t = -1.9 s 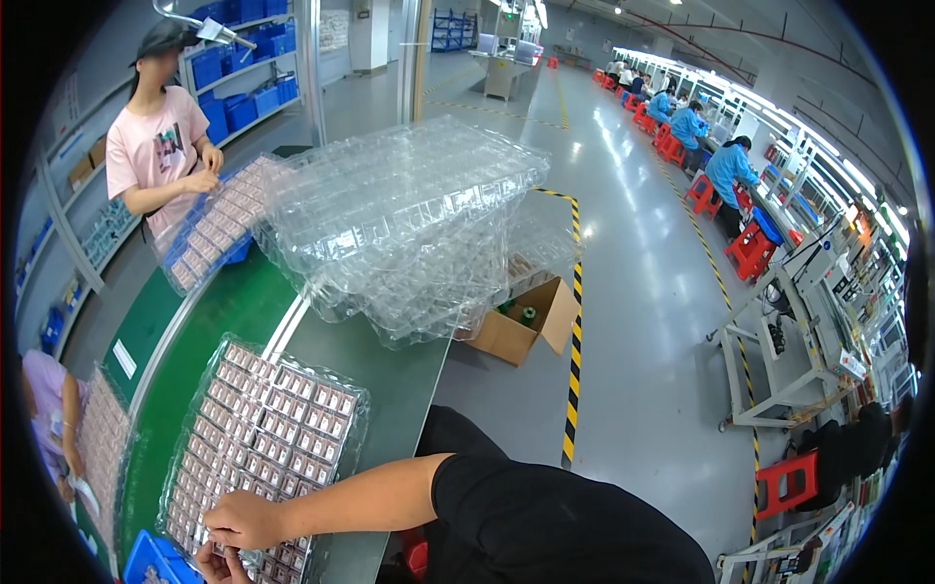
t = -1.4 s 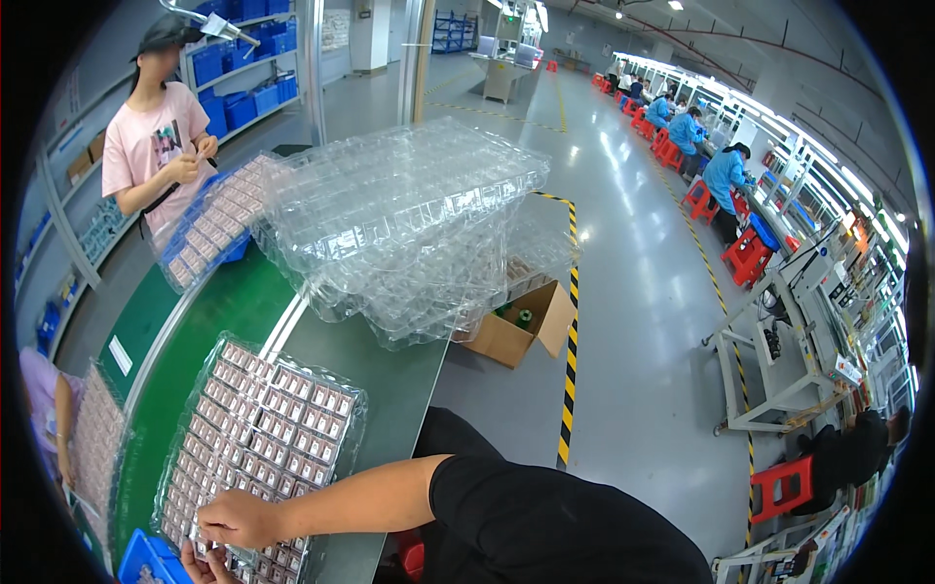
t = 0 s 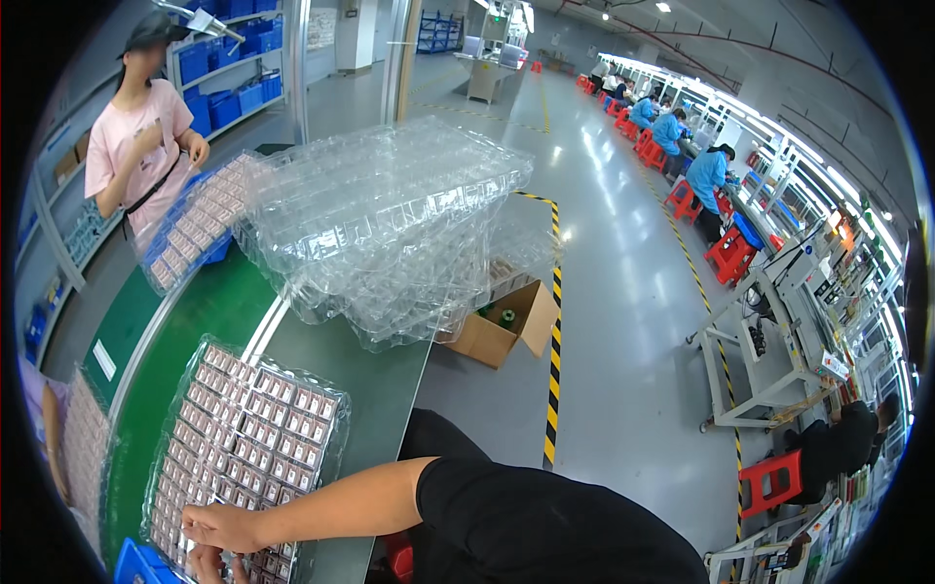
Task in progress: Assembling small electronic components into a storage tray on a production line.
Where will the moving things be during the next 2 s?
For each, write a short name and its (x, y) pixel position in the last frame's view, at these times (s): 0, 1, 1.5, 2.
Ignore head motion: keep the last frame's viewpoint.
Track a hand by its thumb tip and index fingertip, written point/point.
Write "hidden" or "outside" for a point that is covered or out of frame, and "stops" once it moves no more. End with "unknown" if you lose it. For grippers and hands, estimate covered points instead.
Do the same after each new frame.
small pink-silver rectangular component: (224, 558) (234, 564) (229, 561) (206, 571)
left hand: (233, 556)/(210, 542) (246, 557)/(226, 548) (242, 567)/(224, 559) (190, 573)/(205, 566)
right hand: (190, 536)/(197, 533) (195, 540)/(210, 550) (204, 546)/(220, 547) (207, 501)/(209, 502)

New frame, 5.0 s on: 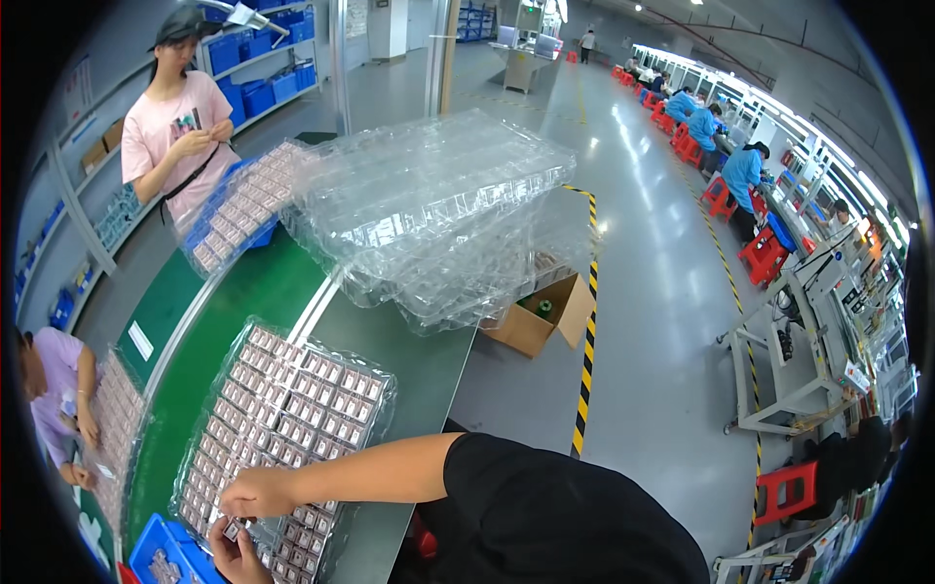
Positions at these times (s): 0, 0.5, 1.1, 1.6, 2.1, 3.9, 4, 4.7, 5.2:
left hand: (237, 526)/(226, 516) (247, 530)/(229, 521) (243, 531)/(223, 525) (242, 540)/(217, 528) (232, 542)/(215, 529) (234, 525)/(247, 507) (233, 525)/(246, 507) (253, 532)/(235, 519) (243, 540)/(226, 529)
right hand: (226, 515)/(245, 512) (243, 533)/(240, 523) (243, 532)/(249, 526) (240, 529)/(252, 523) (242, 531)/(254, 526) (261, 509)/(258, 505) (260, 509)/(257, 505) (258, 518)/(251, 511) (250, 521)/(254, 518)

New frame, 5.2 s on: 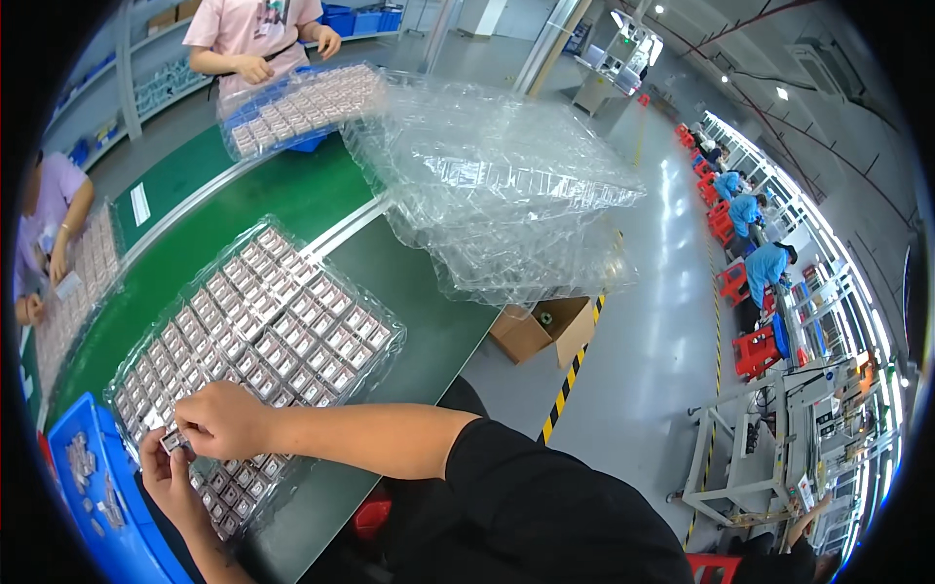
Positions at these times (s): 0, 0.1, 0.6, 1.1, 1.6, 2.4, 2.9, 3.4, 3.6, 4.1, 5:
small pink-silver rectangular component: (172, 439) (174, 443) (180, 409) (179, 421) (186, 421) (177, 422) (184, 412) (202, 401) (198, 402) (189, 411) (173, 426)
left hand: (175, 450)/(160, 432) (175, 451)/(160, 433) (196, 433)/(170, 413) (193, 435)/(167, 416) (199, 435)/(175, 415) (191, 435)/(166, 416) (196, 431)/(174, 414) (212, 417)/(196, 402) (209, 415)/(194, 405) (217, 410)/(202, 399) (189, 435)/(163, 422)
right hand: (191, 433)/(197, 431) (191, 435)/(196, 432) (202, 413)/(194, 404) (202, 431)/(196, 421) (208, 414)/(205, 412) (204, 425)/(197, 408) (210, 414)/(207, 400) (229, 381)/(229, 377) (225, 381)/(227, 379) (226, 390)/(228, 389) (212, 453)/(177, 429)

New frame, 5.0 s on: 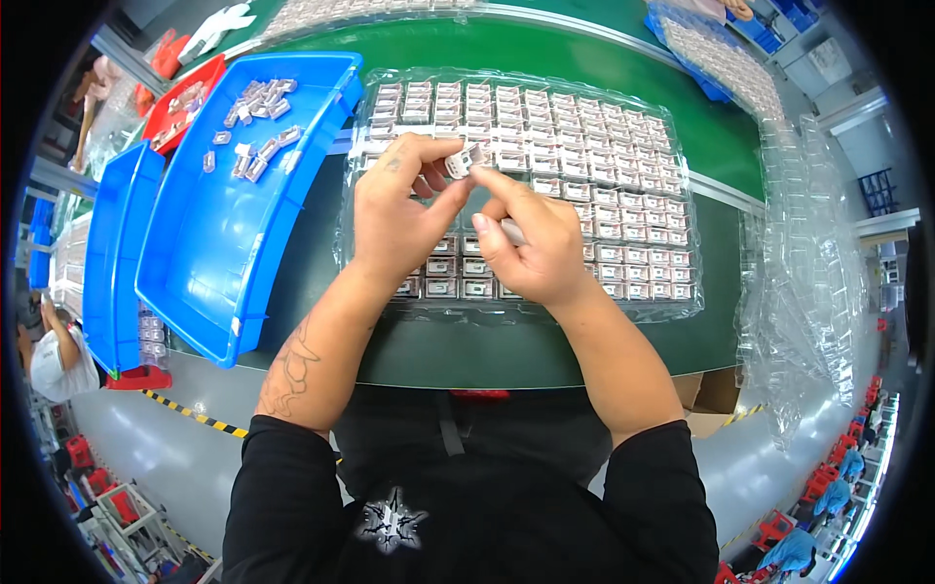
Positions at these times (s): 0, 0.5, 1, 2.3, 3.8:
small pink-silver rectangular component: (462, 162) (459, 168) (447, 164) (476, 183) hidden
left hand: (466, 184)/(459, 149) (453, 192)/(450, 160) (444, 185)/(439, 157) (477, 201)/(476, 167) (477, 194)/(470, 109)
right hand: (480, 223)/(476, 170) (474, 225)/(465, 182) (462, 223)/(449, 174) (481, 228)/(482, 159) (492, 215)/(479, 199)

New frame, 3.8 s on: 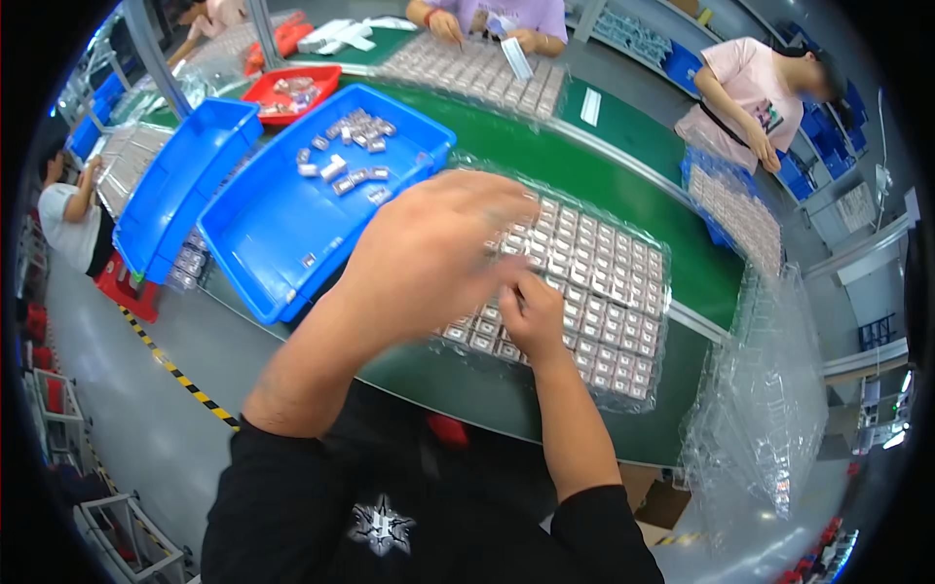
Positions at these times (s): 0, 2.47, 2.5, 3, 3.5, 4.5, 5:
right hand: (511, 290)/(506, 275) (486, 402)/(494, 395) (488, 403)/(495, 395) (469, 401)/(468, 393) (468, 398)/(464, 388) (464, 394)/(461, 385) (472, 390)/(467, 381)

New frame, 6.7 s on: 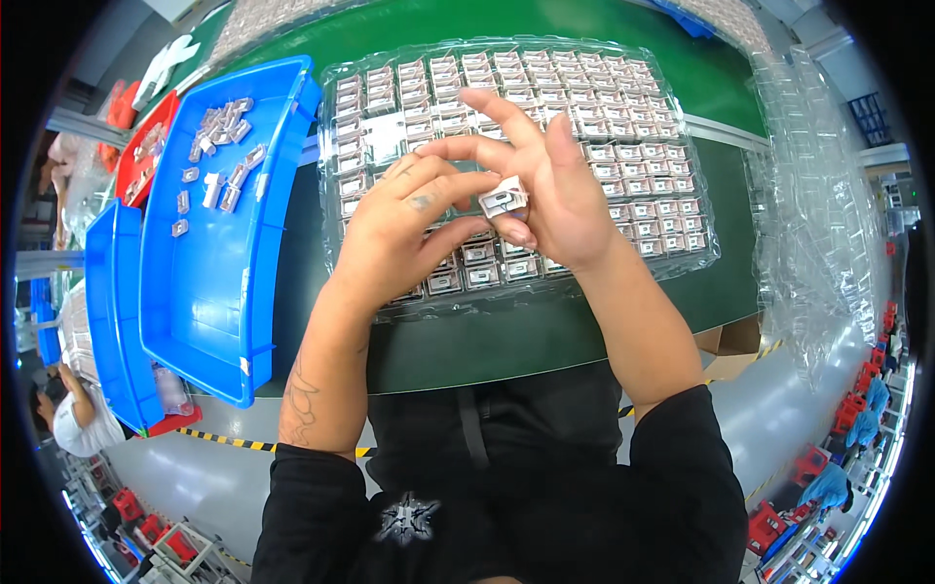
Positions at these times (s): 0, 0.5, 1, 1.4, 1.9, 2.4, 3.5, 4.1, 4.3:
small pink-silver rectangular component: (503, 199) (373, 164) (405, 136) (412, 131) (392, 160) (423, 167) (469, 191) (452, 205) (440, 185)
left hand: (484, 232)/(499, 188) (369, 174)/(372, 142) (392, 147)/(398, 119) (396, 142)/(402, 116) (386, 165)/(393, 135) (405, 157)/(413, 110) (469, 193)/(480, 132) (448, 185)/(467, 132) (428, 166)/(456, 125)
right hand: (572, 106)/(469, 105) (475, 240)/(478, 192) (463, 431)/(473, 418) (457, 421)/(459, 410) (436, 290)/(446, 276) (502, 182)/(499, 169) (497, 211)/(490, 211) (488, 203)/(489, 204) (501, 182)/(499, 162)

